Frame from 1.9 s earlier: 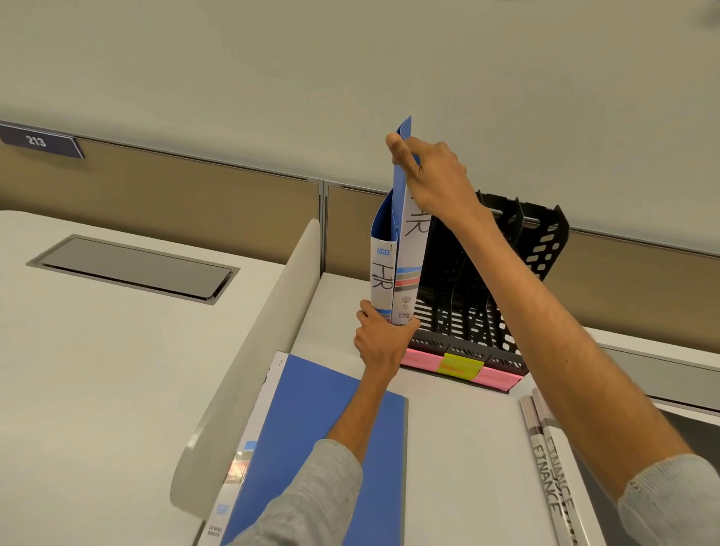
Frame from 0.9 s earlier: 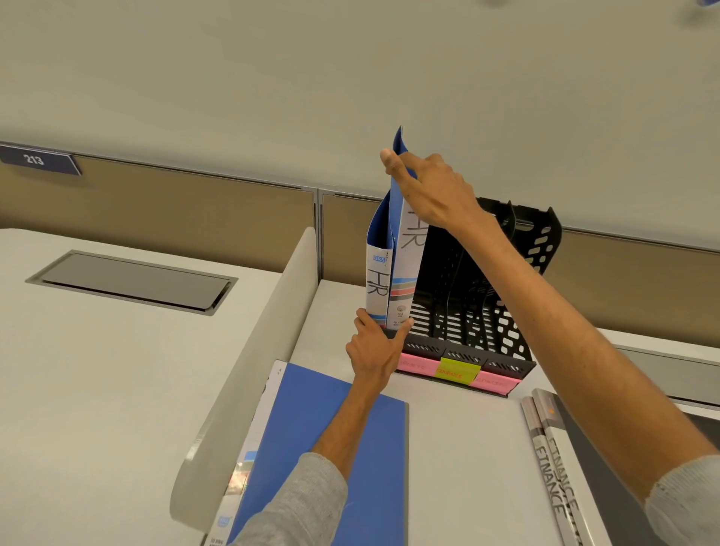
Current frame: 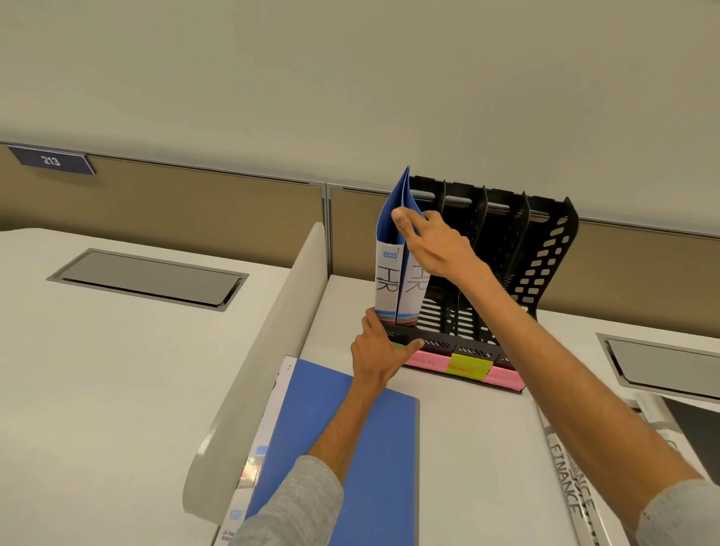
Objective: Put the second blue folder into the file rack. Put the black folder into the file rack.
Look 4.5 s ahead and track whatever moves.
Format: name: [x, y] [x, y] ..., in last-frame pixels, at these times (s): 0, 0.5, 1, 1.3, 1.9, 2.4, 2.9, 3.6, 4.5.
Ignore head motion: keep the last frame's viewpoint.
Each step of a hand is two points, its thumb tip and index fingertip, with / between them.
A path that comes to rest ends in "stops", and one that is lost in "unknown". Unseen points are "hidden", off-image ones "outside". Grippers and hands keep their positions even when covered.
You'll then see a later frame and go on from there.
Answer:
black FINANCE folder: [587, 495] [587, 495] [587, 495] [587, 495] [587, 495] [587, 495] outside outside outside
left hand: [422, 338]/[373, 310] [420, 348]/[377, 313] [407, 369]/[384, 331] [422, 404]/[407, 369] [526, 479]/[530, 463] [598, 492]/[579, 493] outside/[601, 510] [696, 544]/[644, 493] [695, 453]/[669, 401]
right hand: [398, 214]/[399, 210] [408, 207]/[412, 196] [455, 286]/[464, 269] [487, 357]/[480, 356] [640, 494]/[649, 519] [647, 525]/[658, 507] [661, 539]/[656, 504] [684, 482]/[660, 479] outside/[707, 217]

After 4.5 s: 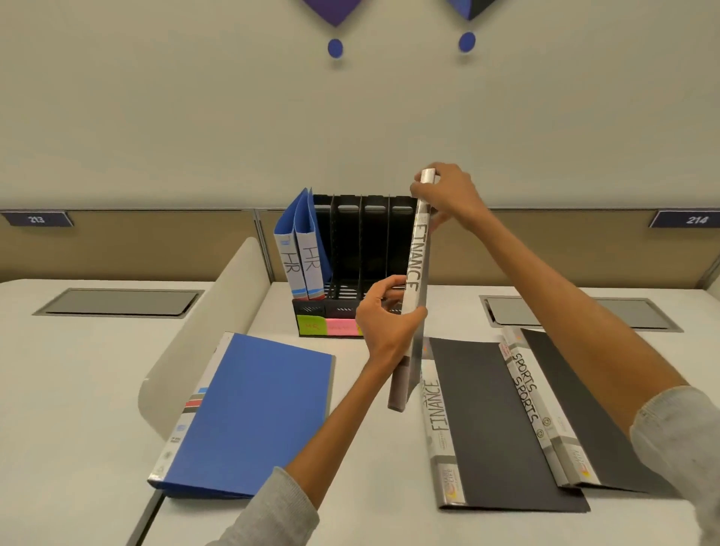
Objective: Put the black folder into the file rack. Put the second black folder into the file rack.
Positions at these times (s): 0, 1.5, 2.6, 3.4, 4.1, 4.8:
black FINANCE folder: [415, 281] [330, 213] [332, 217] [324, 243] [352, 241] [352, 241]
left hand: [423, 304]/[405, 278] [328, 289]/[324, 290] [338, 292]/[327, 294] [345, 302]/[326, 293] [374, 349]/[356, 335] [433, 400]/[405, 388]
right hand: [415, 191]/[416, 180] [338, 151]/[334, 142] [328, 158]/[320, 154] [307, 200]/[311, 187] [392, 269]/[396, 277] [456, 345]/[459, 358]

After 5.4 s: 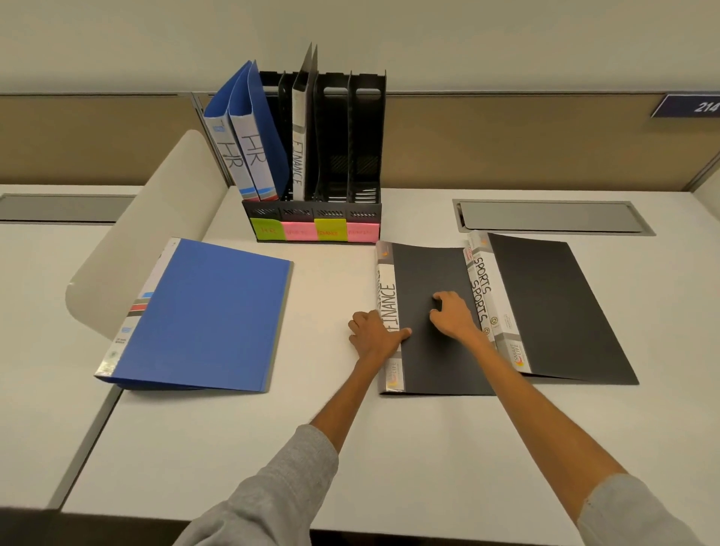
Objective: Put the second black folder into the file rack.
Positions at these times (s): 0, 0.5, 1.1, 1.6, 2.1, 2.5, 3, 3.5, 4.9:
black FINANCE folder: [430, 321] [430, 316] [432, 258] [419, 202] [403, 152] [380, 126] [326, 95] [309, 122] [297, 105]
left hand: [411, 329]/[379, 316] [407, 312]/[383, 300] [425, 253]/[404, 225] [408, 223]/[394, 185] [393, 194]/[376, 150] [378, 184]/[349, 148] [331, 161]/[301, 137] [308, 196]/[290, 182] [291, 197]/[277, 196]
right hand: [434, 312]/[437, 297] [436, 303]/[438, 292] [448, 195]/[446, 208] [420, 89]/[449, 61] [392, 2]/outside outside outside [282, 3]/outside [241, 1]/outside

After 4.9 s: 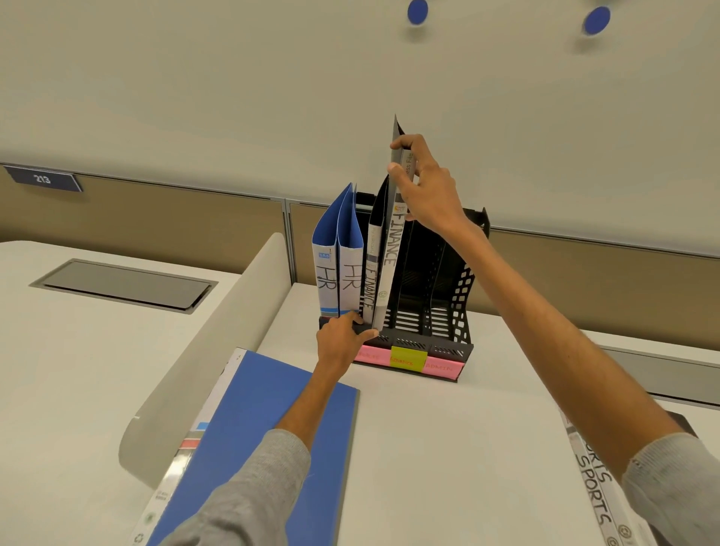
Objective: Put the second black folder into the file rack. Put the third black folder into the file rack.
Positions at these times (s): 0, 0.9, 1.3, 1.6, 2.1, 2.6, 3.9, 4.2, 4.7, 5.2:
black FINANCE folder: [394, 231] [392, 237] [377, 258] [388, 258] stops
black SPORTS folder: [630, 490] [630, 490] [630, 490] [630, 490] [630, 490] [630, 490] [645, 499] [634, 505] [631, 466] [575, 337]
left hand: [378, 326]/[359, 319] [377, 321]/[361, 320] [386, 336]/[360, 329] [401, 345]/[375, 337] [450, 380]/[422, 369] [547, 445]/[520, 429] outside/[611, 527] outside/[605, 536] [647, 538]/[609, 496] [588, 438]/[562, 403]
right hand: [394, 161]/[396, 145] [397, 170]/[398, 163] [372, 218]/[364, 206] [396, 238]/[402, 210] [477, 307]/[468, 299] [631, 395]/[606, 391] outside/[679, 534] [667, 542]/[663, 535] [649, 463]/[659, 461] [590, 335]/[610, 313]

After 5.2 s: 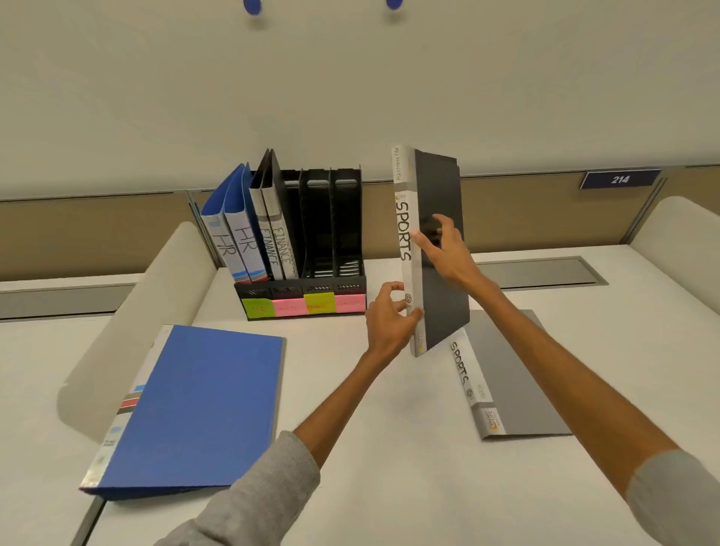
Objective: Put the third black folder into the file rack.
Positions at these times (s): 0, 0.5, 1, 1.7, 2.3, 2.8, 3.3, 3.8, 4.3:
black FINANCE folder: [282, 218] [282, 218] [282, 218] [282, 218] [278, 213] [282, 200] [276, 138] [303, 133] [303, 164]
black SPORTS folder: [430, 248] [371, 236] [400, 303] [397, 381] stops
left hand: [424, 306]/[405, 288] [365, 299]/[346, 281] [358, 339]/[349, 323] [333, 393]/[321, 389] [286, 256]/[262, 228] [292, 258]/[267, 244] [294, 228]/[285, 217] [330, 233]/[327, 236] [325, 246]/[320, 238]
right hand: [412, 233]/[433, 218] [332, 220]/[363, 193] [328, 273]/[354, 234] [305, 292]/[323, 268] [259, 210]/[264, 182] [261, 183]/[271, 173] [249, 105]/[259, 83] [278, 68]/[269, 17] [292, 109]/[288, 75]

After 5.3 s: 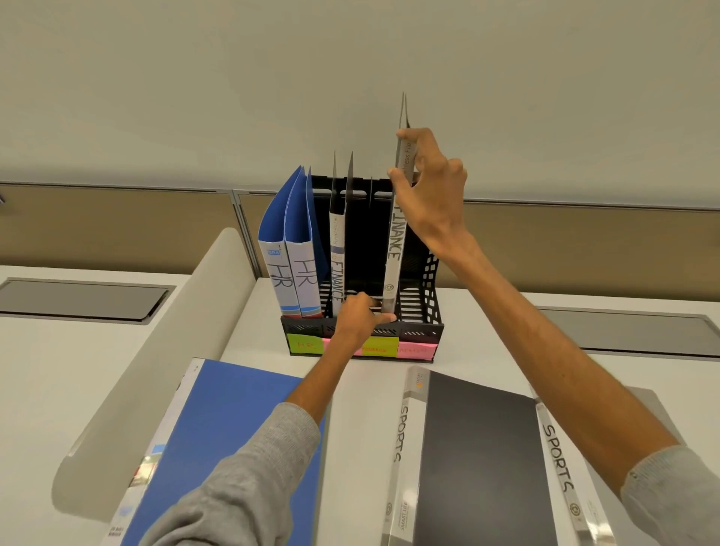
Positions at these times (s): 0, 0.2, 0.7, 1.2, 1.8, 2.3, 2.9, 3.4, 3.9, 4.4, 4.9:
black FINANCE folder: [339, 241] [339, 241] [339, 241] [339, 241] [337, 250] [338, 229] [371, 169] [374, 206] [387, 217] [390, 213] [383, 248]
black FINANCE folder: [398, 216] [399, 218] [397, 245] [391, 252] [389, 261] stops
left hand: [393, 317]/[381, 310] [400, 315]/[386, 301] [394, 315]/[387, 298] [380, 317]/[368, 297] [349, 305]/[327, 277] [350, 310]/[338, 288] [392, 279]/[371, 243] [383, 300]/[371, 269] [401, 317]/[387, 286] [396, 291]/[381, 257] [384, 316]/[369, 290]
right hand: [395, 164]/[404, 132] [395, 167]/[404, 139] [399, 233]/[395, 201] [385, 231]/[391, 193] [320, 216]/[335, 182] [334, 179]/[331, 174] [363, 47]/[364, 63] [376, 126]/[369, 133] [381, 109]/[380, 111] [396, 118]/[392, 99] [381, 213]/[386, 189]

